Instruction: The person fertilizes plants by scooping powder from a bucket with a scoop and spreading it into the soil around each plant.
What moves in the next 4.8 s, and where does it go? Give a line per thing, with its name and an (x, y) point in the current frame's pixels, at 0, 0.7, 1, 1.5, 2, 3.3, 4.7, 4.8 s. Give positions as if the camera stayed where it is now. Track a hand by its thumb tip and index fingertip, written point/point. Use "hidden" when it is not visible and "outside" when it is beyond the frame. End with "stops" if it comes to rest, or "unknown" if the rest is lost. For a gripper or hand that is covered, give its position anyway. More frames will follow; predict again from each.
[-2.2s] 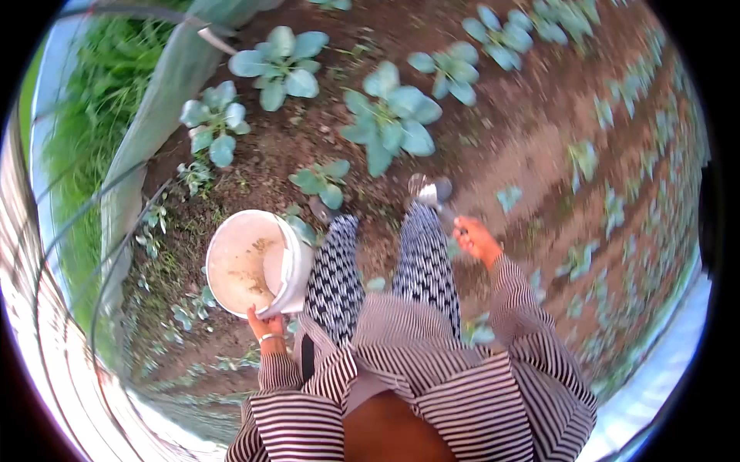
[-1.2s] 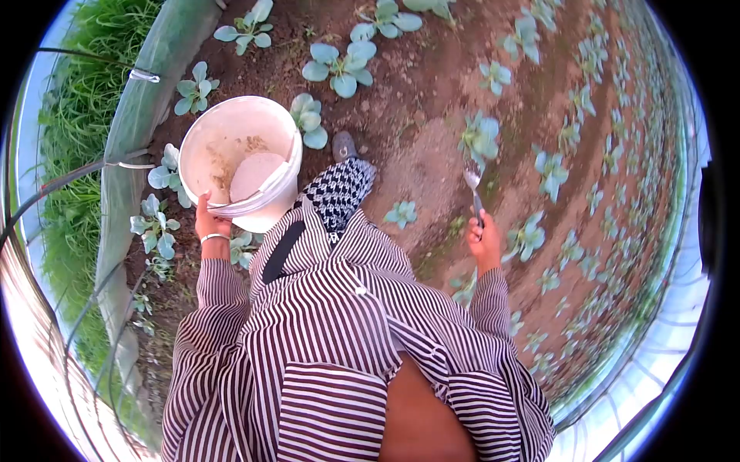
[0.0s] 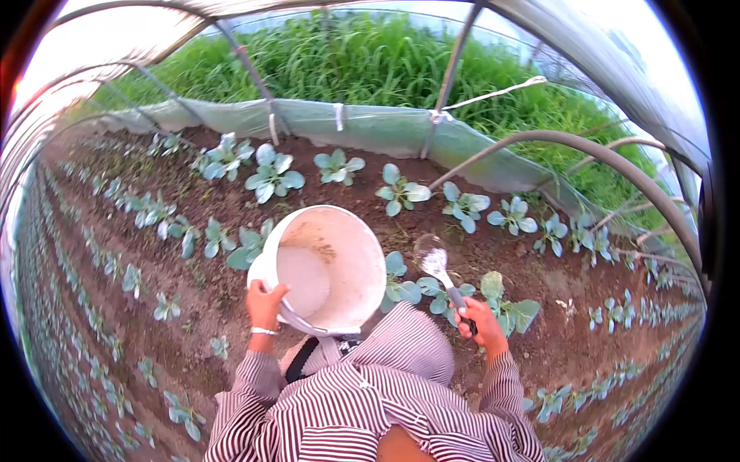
white plastic bucket: (319, 270) (284, 271) (282, 274) (280, 279) (273, 300) (278, 305) (290, 278) (290, 279)
metal scoop with gray handle: (444, 278) (322, 268) (293, 271) (299, 276) (314, 266) (308, 273) (313, 263) (318, 252)
left hand: (283, 289)/(270, 287) (282, 295)/(259, 296) (259, 290)/(244, 293) (252, 301)/(247, 304) (252, 319)/(249, 321) (260, 322)/(257, 323) (269, 295)/(264, 299) (271, 296)/(265, 300)
right hand: (463, 310)/(455, 306) (315, 284)/(319, 284) (308, 281)/(312, 286) (321, 288)/(317, 284) (325, 277)/(325, 274) (313, 273)/(313, 274) (326, 267)/(324, 266) (331, 259)/(330, 257)

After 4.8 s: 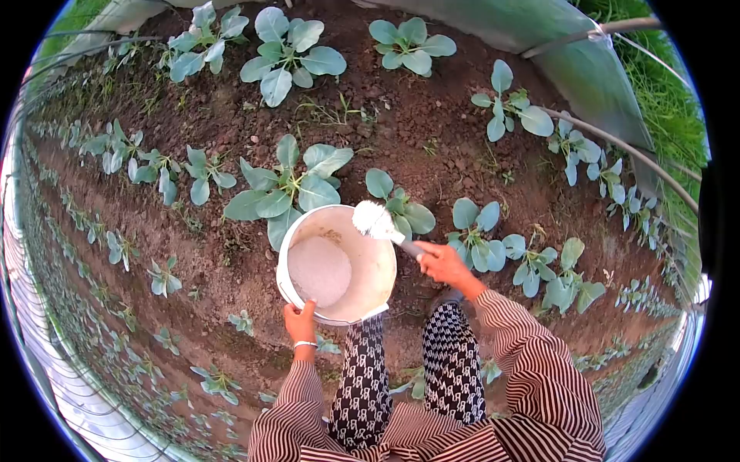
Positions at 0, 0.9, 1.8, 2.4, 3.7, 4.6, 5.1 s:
white plastic bucket: (336, 264) (341, 251) (344, 252) (352, 252) (336, 250) (326, 245) (316, 243)
metal scoop with gray handle: (393, 234) (384, 227) (350, 254) (441, 170) (421, 113) (378, 110) (358, 75)
left hand: (309, 302)/(300, 307) (336, 283)/(319, 287) (340, 281)/(326, 290) (329, 285)/(317, 284) (305, 283)/(296, 276) (297, 277)/(291, 275) (282, 274)/(278, 268)
right hand: (420, 257)/(414, 244) (412, 238)/(406, 235) (373, 262)/(370, 258) (460, 191)/(454, 189) (436, 118)/(436, 119) (384, 113)/(386, 116) (362, 72)/(363, 79)

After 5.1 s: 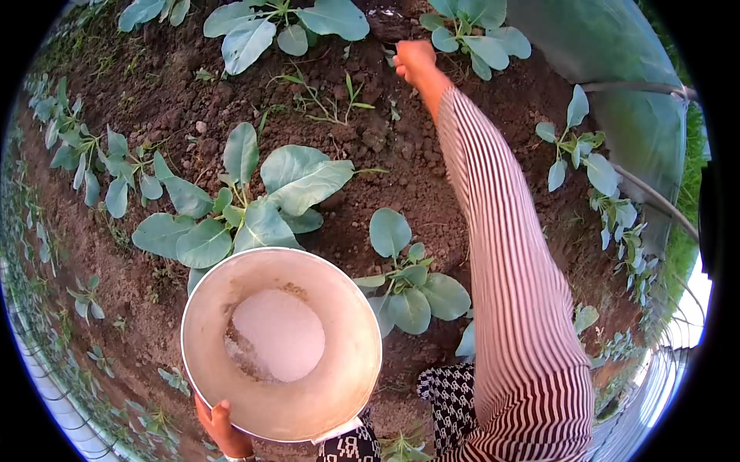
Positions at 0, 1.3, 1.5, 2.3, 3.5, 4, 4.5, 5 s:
white plastic bucket: (281, 343) (275, 346) (281, 352) (327, 378) (338, 371) (330, 367) (332, 369) (337, 371)
metal scoop with gray handle: (391, 49) (415, 36) (426, 71) (314, 337) (462, 339) (441, 347) (438, 348) (457, 348)
left hand: (220, 404)/(213, 378) (212, 404)/(207, 378) (223, 406)/(215, 389) (304, 429)/(286, 429) (303, 432)/(286, 418) (293, 430)/(276, 413) (293, 430)/(282, 418) (300, 431)/(286, 414)
right hand: (399, 46)/(398, 56) (425, 51)/(422, 58) (439, 94)/(441, 87) (331, 354)/(330, 350) (471, 357)/(465, 354) (453, 342)/(453, 344) (450, 345)/(448, 347) (470, 345)/(468, 347)

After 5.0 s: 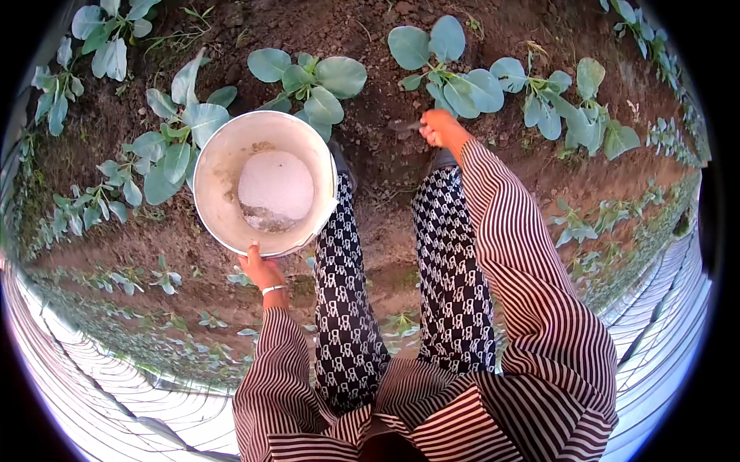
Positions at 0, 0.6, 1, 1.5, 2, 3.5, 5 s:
white plastic bucket: (265, 184) (287, 215) (411, 301) (489, 232) (408, 191) (324, 151) (323, 158)
metal scoop with gray handle: (410, 126) (432, 182) (368, 195) (487, 192) (522, 199) (485, 32) (349, 133)
left hand: (252, 243)/(247, 235) (258, 284)/(255, 289) (346, 398)/(328, 399) (426, 323)/(403, 333) (367, 292)/(351, 289) (293, 210)/(289, 215) (305, 208)/(300, 219)
right hand: (422, 118)/(424, 121) (472, 215)/(461, 196) (396, 224)/(393, 209) (521, 215)/(512, 199) (568, 217)/(552, 194) (489, 52)/(484, 32) (389, 140)/(371, 123)

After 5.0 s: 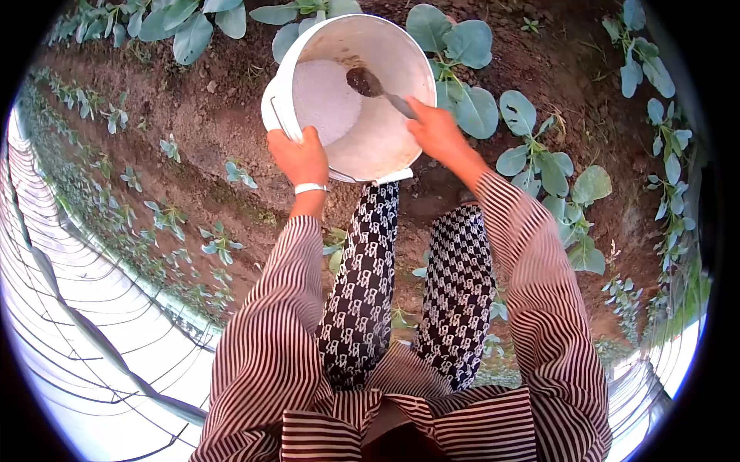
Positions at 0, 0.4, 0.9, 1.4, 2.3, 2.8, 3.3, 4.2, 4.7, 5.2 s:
white plastic bucket: (349, 98) (348, 97) (346, 95) (344, 91) (338, 88) (338, 92) (336, 109) (534, 297) (522, 269) (465, 205)
metal scoop with gray handle: (384, 94) (356, 92) (382, 114) (585, 31) outside (580, 13) (570, 92) (505, 212) (526, 277) (534, 241)
left hand: (303, 129)/(291, 135) (316, 133)/(299, 134) (282, 127)/(274, 130) (276, 118)/(269, 123) (267, 117)/(262, 116) (267, 123)/(262, 125) (276, 151)/(266, 153) (493, 323)/(474, 323) (487, 299)/(463, 291) (425, 240)/(411, 234)
right hand: (412, 122)/(408, 99) (375, 106)/(366, 92) (433, 145)/(418, 124) (593, 64)/(591, 52) (564, 27)/(569, 14) (578, 30)/(583, 30) (571, 130)/(562, 123) (506, 236)/(506, 220) (537, 304)/(537, 284) (538, 270)/(537, 255)

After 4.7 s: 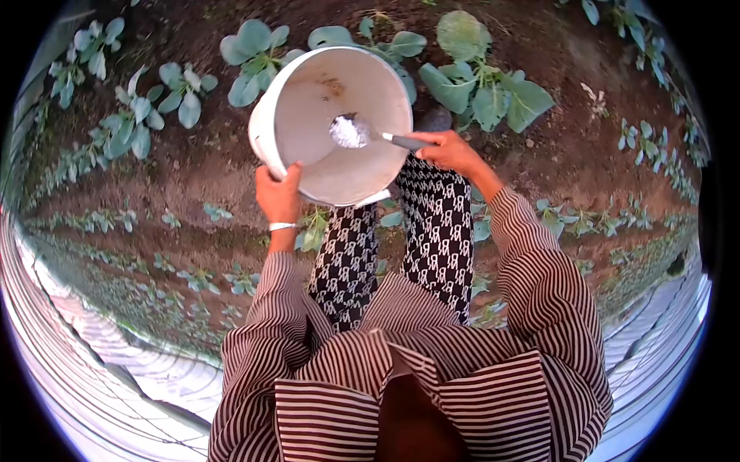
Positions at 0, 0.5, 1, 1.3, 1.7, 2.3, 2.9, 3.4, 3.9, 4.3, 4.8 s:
white plastic bucket: (332, 126) (310, 124) (317, 118) (317, 120) (319, 118) (314, 139) (483, 130) (412, 17) (361, 17) (353, 62) (334, 90)
metal scoop with gray handle: (377, 135) (430, 115) (428, 97) (421, 90) (439, 85) (437, 67) (423, 85) (459, 25) outside outside outside
left hand: (297, 164)/(280, 170) (276, 162)/(271, 165) (294, 156)/(286, 157) (295, 159)/(284, 157) (298, 154)/(288, 155) (276, 183)/(271, 190) (434, 194)/(410, 206) (369, 52)/(343, 76) (310, 63)/(298, 82) (302, 101)/(282, 106) (304, 135)/(289, 146)
right hand: (420, 155)/(410, 138) (454, 138)/(451, 127) (442, 105)/(443, 109) (432, 85)/(434, 87) (448, 87)/(447, 91) (459, 91)/(452, 84) (434, 110)/(433, 115) (513, 52)/(496, 36) outside outside outside

